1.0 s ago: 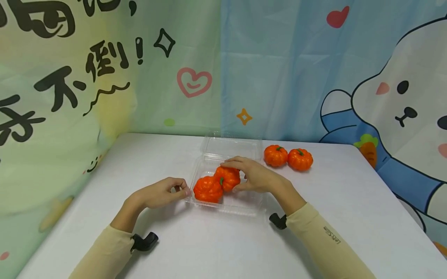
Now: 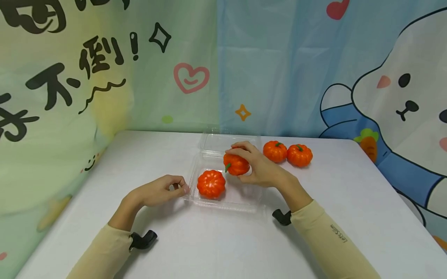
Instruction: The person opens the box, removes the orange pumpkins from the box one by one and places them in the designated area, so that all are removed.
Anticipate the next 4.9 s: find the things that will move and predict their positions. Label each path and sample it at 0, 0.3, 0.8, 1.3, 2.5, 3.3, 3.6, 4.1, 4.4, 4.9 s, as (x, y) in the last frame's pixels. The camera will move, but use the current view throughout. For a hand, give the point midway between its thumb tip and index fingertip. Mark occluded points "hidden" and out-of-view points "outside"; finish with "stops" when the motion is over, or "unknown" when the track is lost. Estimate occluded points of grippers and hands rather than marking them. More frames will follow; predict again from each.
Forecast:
small orange pumpkin: (236, 163) (240, 159) (253, 154) (272, 153) (312, 153) (330, 151) (331, 153) (329, 156) (327, 157) (325, 159)
right hand: (237, 165) (241, 162) (254, 156) (273, 155) (314, 152) (331, 151) (333, 151) (333, 155) stops

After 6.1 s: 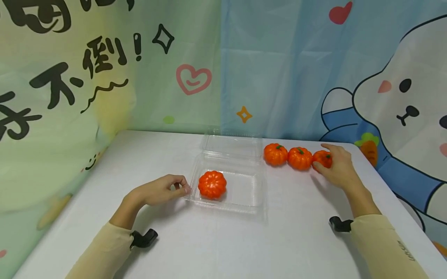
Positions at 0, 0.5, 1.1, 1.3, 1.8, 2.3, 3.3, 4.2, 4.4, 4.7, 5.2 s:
right hand: (320, 153) (307, 151) (287, 152) (282, 152) (267, 154) (251, 159) (233, 171) (229, 179) (226, 181) (224, 185) (223, 184)

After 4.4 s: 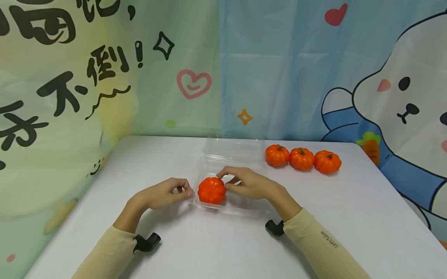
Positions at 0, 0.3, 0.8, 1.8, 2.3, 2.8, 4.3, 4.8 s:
small orange pumpkin: (212, 191) (214, 192) (219, 187) (227, 175) (235, 175) (246, 167) (286, 158) (307, 157)
right hand: (228, 182) (225, 187) (225, 185) (232, 176) (240, 173) (250, 167) (290, 157) (311, 156)

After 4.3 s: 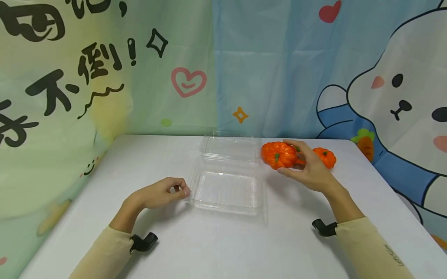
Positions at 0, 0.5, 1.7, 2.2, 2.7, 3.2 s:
small orange pumpkin: (281, 156) (302, 154) (336, 153) (350, 154) (355, 157) (353, 162)
right hand: (285, 155) (307, 153) (343, 152) (356, 153) (364, 155) (362, 160)

